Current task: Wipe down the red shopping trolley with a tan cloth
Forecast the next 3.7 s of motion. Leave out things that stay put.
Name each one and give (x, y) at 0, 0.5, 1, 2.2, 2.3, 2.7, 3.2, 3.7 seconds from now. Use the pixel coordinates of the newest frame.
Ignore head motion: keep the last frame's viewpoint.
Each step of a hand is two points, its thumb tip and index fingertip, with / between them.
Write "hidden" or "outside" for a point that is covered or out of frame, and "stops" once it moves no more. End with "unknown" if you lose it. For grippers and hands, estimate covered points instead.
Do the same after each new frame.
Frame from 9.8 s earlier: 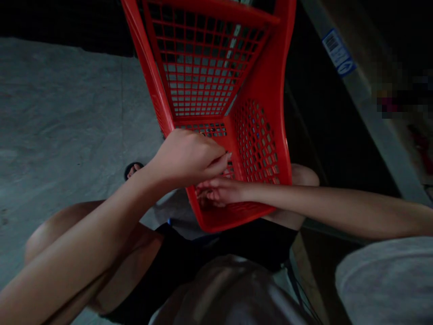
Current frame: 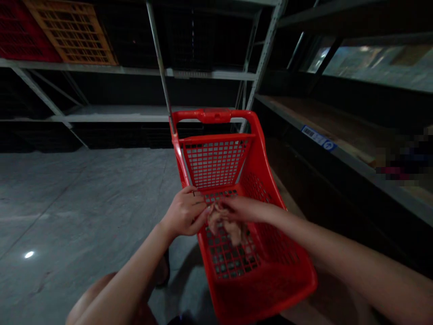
red shopping trolley: (231, 208) (222, 197) (222, 201) (218, 192) (216, 192) (218, 192) (221, 191) (223, 194)
tan cloth: (229, 226) (225, 138) (192, 143) (219, 155) (221, 160) (231, 130) (231, 138) (232, 147)
left hand: (208, 209)/(202, 218) (205, 188)/(198, 200) (204, 188)/(197, 200) (199, 181)/(193, 194) (200, 182)/(193, 194) (200, 183)/(195, 195) stops
right hand: (226, 216)/(221, 213) (231, 138)/(223, 133) (203, 144)/(193, 137) (229, 158)/(225, 150) (226, 164)/(222, 159) (235, 138)/(234, 131) unknown

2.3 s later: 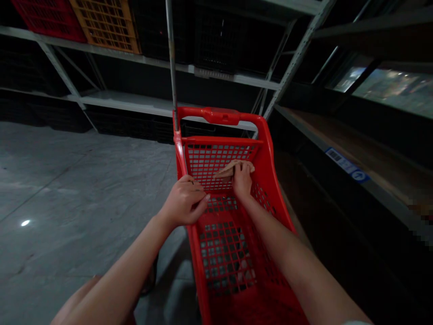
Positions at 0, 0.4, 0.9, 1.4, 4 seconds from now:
red shopping trolley: (227, 212) (229, 213) (233, 212) (236, 217) (242, 224)
tan cloth: (232, 169) (249, 138) (248, 148) (247, 157) (208, 174)
right hand: (237, 174)/(233, 167) (252, 148)/(253, 140) unknown

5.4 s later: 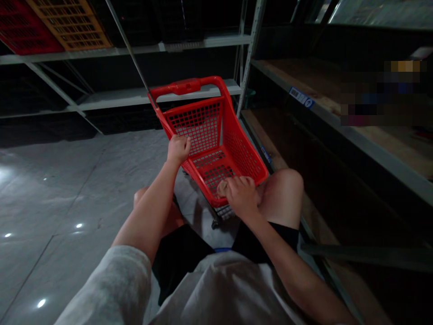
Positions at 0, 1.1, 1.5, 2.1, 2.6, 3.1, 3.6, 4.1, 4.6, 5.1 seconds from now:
red shopping trolley: (208, 144) (191, 143) (190, 141) (188, 139) (190, 149) stops
tan cloth: (223, 189) (230, 165) (211, 162) (229, 160) (240, 162) (213, 159) (262, 155) (251, 157) (235, 170) (232, 165)
left hand: (190, 139)/(188, 148) (198, 147)/(191, 154) unknown
right hand: (228, 185)/(226, 186) (234, 164)/(230, 164) (215, 163)/(211, 160) (215, 170)/(211, 164) (241, 165)/(238, 161) (194, 160)/(193, 155) (253, 167)/(252, 164) (248, 163)/(256, 155) (240, 166)/(243, 163) unknown

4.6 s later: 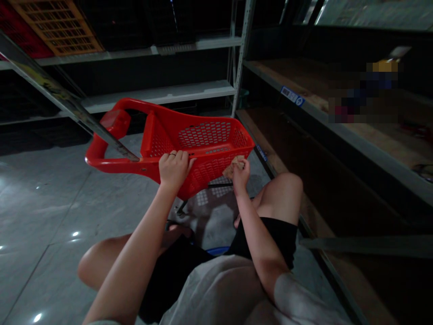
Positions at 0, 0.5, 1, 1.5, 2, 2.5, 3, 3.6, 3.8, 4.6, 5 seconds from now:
red shopping trolley: (184, 149) (184, 147) (182, 148) (183, 147) (186, 148) (182, 152) (176, 156) (177, 153) (178, 152) (172, 159) (172, 157)
tan cloth: (231, 169) (229, 163) (225, 158) (216, 148) (207, 182) (211, 175) (195, 163) (199, 199) (198, 177) (154, 163) (191, 156)
left hand: (194, 158)/(187, 160) (192, 159)/(186, 161) (192, 159)/(186, 160) (193, 159)/(186, 160) (193, 160)/(186, 160) (177, 166)/(180, 160) (158, 169)/(160, 170) (163, 165)/(166, 166) (164, 164)/(166, 166) (124, 164)/(121, 159) (130, 158)/(125, 156)

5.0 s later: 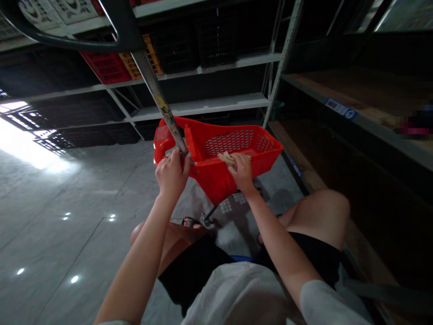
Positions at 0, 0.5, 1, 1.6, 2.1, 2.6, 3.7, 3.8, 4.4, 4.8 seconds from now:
red shopping trolley: (216, 158) (222, 155) (221, 151) (222, 150) (223, 143) (226, 145) (216, 151) (212, 150) (215, 149) (217, 150)
tan cloth: (228, 160) (201, 155) (197, 147) (216, 153) (234, 157) (227, 187) (250, 158) (252, 154) (260, 128) (259, 154)
left hand: (187, 155)/(182, 153) (191, 155)/(189, 156) (191, 160)/(194, 160) (206, 154)/(204, 156) (217, 152)/(210, 154) (220, 150)/(211, 151) (222, 150)/(223, 150) (220, 150)/(220, 154) (233, 145)/(234, 141) (182, 142)/(186, 151)
right hand: (232, 165)/(229, 157) (206, 159)/(201, 144) (197, 147)/(191, 135) (215, 150)/(211, 143) (230, 159)/(229, 150) (233, 180)/(234, 177) (251, 149)/(253, 142) unknown

